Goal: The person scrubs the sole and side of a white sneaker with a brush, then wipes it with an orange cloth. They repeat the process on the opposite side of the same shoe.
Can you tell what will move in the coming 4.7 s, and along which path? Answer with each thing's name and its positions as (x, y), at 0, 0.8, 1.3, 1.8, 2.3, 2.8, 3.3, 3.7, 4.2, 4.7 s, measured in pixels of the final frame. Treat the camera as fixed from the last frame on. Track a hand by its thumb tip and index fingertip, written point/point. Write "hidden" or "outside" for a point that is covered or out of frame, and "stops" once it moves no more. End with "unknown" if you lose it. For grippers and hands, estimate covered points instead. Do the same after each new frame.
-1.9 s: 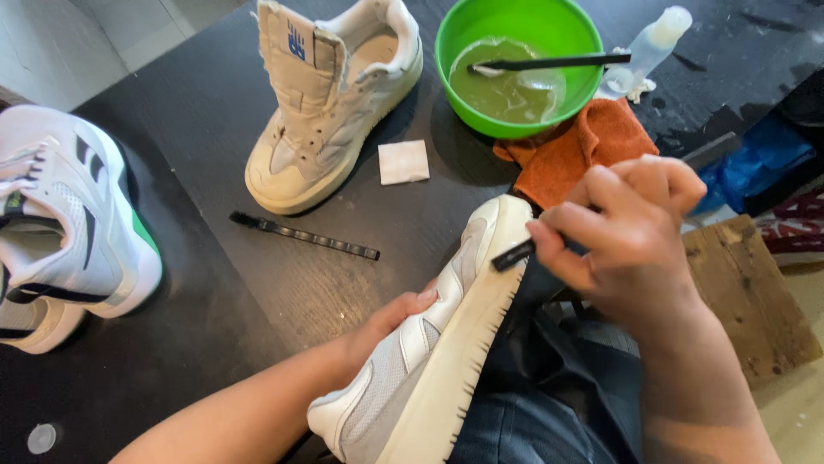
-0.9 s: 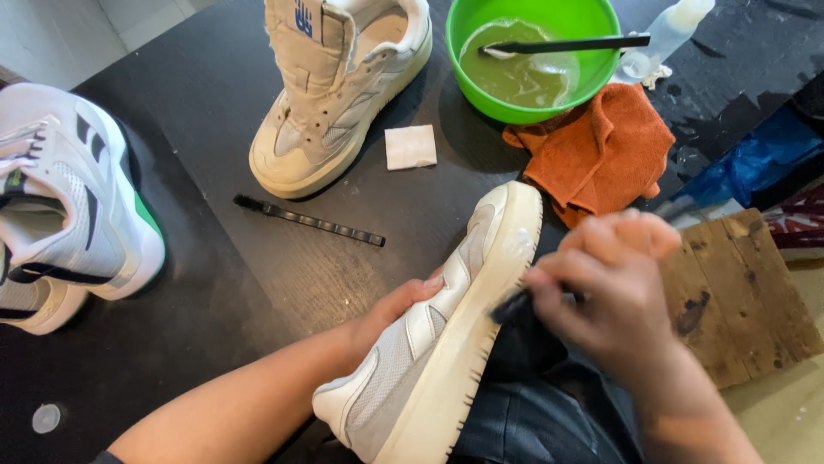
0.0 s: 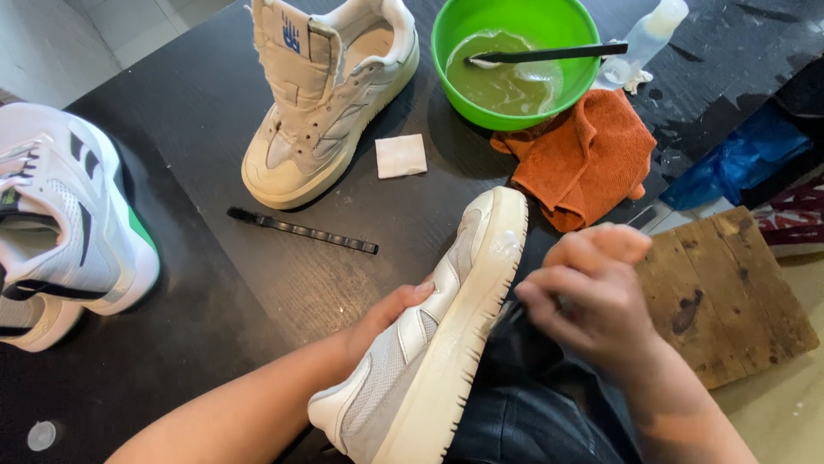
black toothbrush: (514, 309) (506, 363) (535, 285) (527, 283) (536, 240) (459, 355) (521, 239) (524, 239) (505, 274) (496, 290)
left hand: (429, 288)/(468, 298) (425, 277)/(461, 301) (433, 289)/(470, 296) (433, 289)/(471, 277) (432, 288)/(471, 272) (431, 292)/(474, 312) (429, 293)/(468, 289) (433, 289)/(475, 271) (434, 292)/(475, 291) (433, 295)/(475, 274)
right hand: (518, 286)/(534, 295) (524, 327)/(538, 331) (558, 251)/(579, 261) (546, 240)/(562, 259) (553, 199)/(586, 227) (450, 292)/(482, 315) (537, 175)/(571, 220) (564, 180)/(586, 221) (526, 212)/(545, 247) (551, 220)/(570, 222)

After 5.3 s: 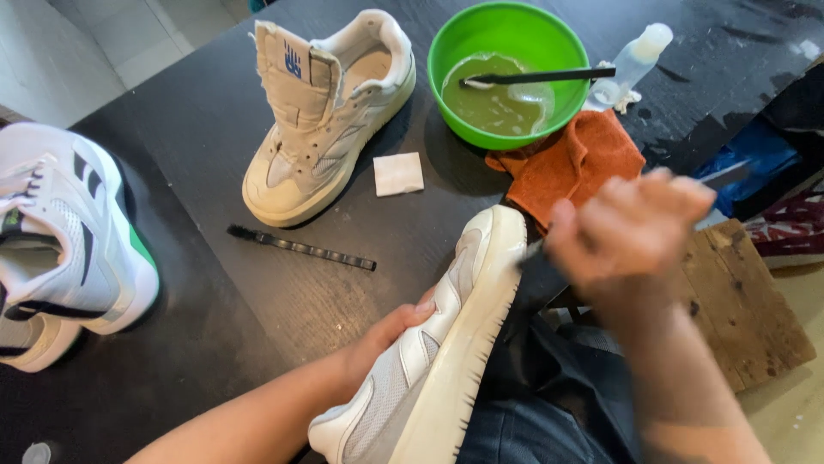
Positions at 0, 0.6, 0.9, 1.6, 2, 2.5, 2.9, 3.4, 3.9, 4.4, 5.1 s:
black toothbrush: (536, 255) (527, 249) (510, 277) (504, 277) (523, 259) (470, 372) (471, 373) (527, 264) (466, 396) (498, 319) (477, 354)
left hand: (428, 306)/(472, 290) (427, 306)/(470, 288) (426, 303)/(469, 288) (428, 308)/(469, 287) (428, 305)/(467, 282) (430, 304)/(472, 287) (428, 307)/(463, 309) (423, 308)/(463, 320) (431, 296)/(473, 285) (427, 306)/(468, 302) (426, 306)/(462, 319)
right hand: (582, 197)/(596, 250) (558, 179)/(583, 240) (521, 212)/(558, 254) (518, 215)/(548, 258) (551, 193)/(577, 249) (466, 308)/(502, 336) (479, 307)/(509, 338) (565, 199)/(590, 265) (472, 327)/(506, 345) (499, 283)/(530, 295) (489, 297)/(531, 334)

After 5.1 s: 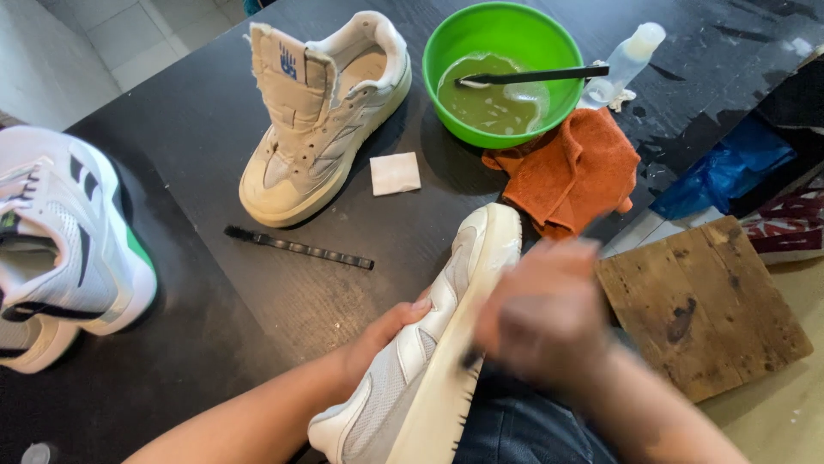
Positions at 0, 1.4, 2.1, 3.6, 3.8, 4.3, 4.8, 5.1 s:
black toothbrush: (474, 354) (476, 339) (477, 330) (528, 239) (501, 327) (530, 241) (498, 330) (517, 294)
left hand: (424, 308)/(460, 320) (424, 306)/(464, 301) (425, 308)/(468, 298) (424, 310)/(466, 289) (427, 296)/(467, 275) (427, 302)/(467, 284) (426, 300)/(466, 280) (425, 305)/(464, 291)
right hand: (484, 297)/(527, 334) (483, 284)/(506, 316) (479, 274)/(500, 308) (547, 189)/(575, 231) (505, 257)/(550, 299) (550, 184)/(580, 233) (500, 269)/(516, 302) (535, 229)/(561, 264)

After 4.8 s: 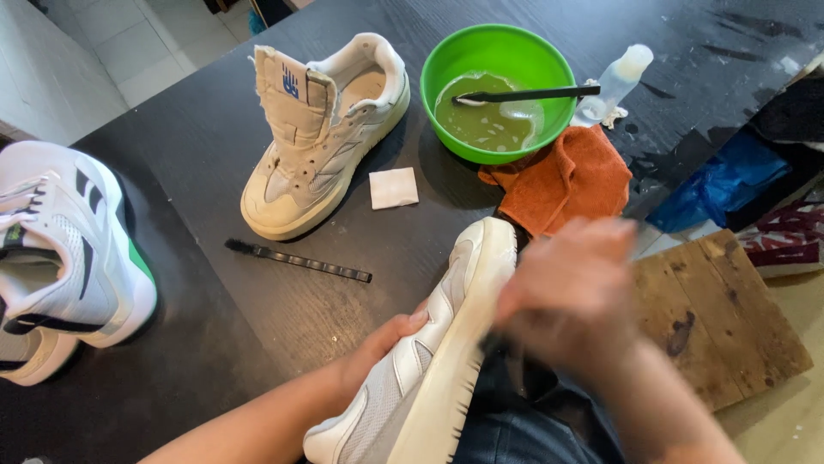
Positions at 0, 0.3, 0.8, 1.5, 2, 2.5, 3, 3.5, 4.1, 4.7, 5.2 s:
white and grey sneaker: (420, 353) (422, 355) (422, 353) (422, 352) (421, 352) (423, 351) (422, 352) (432, 322) (439, 295) (449, 312) (444, 308)
black toothbrush: (493, 340) (511, 305) (489, 332) (476, 329) (511, 246) (529, 219) (506, 292) (547, 165) (538, 89) stops
orange cloth: (563, 180) (563, 180) (563, 180) (563, 180) (563, 180) (563, 180) (563, 180) (563, 180) (563, 180) (632, 178) (608, 150)
left hand: (424, 310)/(463, 291) (423, 316)/(461, 303) (425, 316)/(468, 302) (424, 315)/(467, 294) (425, 313)/(463, 292) (424, 312)/(466, 293) (424, 303)/(467, 283) (419, 295)/(452, 249) (419, 262)/(424, 206) (431, 284)/(428, 231) (424, 271)/(426, 231)
right hand: (494, 280)/(510, 313) (529, 241)/(554, 276) (490, 276)/(521, 305) (484, 270)/(522, 306) (531, 200)/(561, 239) (546, 185)/(563, 216) (527, 238)/(560, 283) (550, 127)/(572, 165) (560, 181)/(599, 185) (546, 217)/(543, 207) (513, 234)/(483, 224)

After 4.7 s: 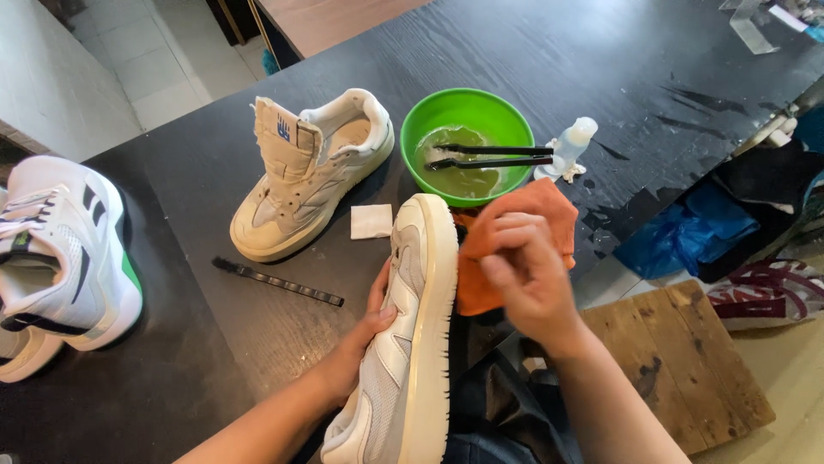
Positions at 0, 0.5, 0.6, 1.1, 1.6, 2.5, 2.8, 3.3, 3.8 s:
white and grey sneaker: (406, 335) (403, 331) (396, 315) (410, 329) (406, 317) (400, 316) (397, 315) (376, 301) (408, 321)
orange cloth: (518, 232) (487, 211) (478, 214) (502, 202) (494, 213) (491, 214) (491, 208) (490, 239) (490, 204)
left hand: (389, 308)/(395, 261) (385, 297)/(394, 261) (376, 279)/(389, 239) (398, 304)/(406, 258) (393, 285)/(390, 243) (383, 286)/(409, 245) (388, 287)/(419, 260) (359, 272)/(377, 230) (396, 289)/(393, 247)
right hand: (489, 256)/(488, 247) (456, 269)/(433, 258) (436, 309)/(414, 290) (489, 255)/(457, 247) (472, 300)/(441, 277) (451, 312)/(477, 267) (444, 305)/(468, 251) (487, 290)/(499, 263) (454, 234)/(448, 225)

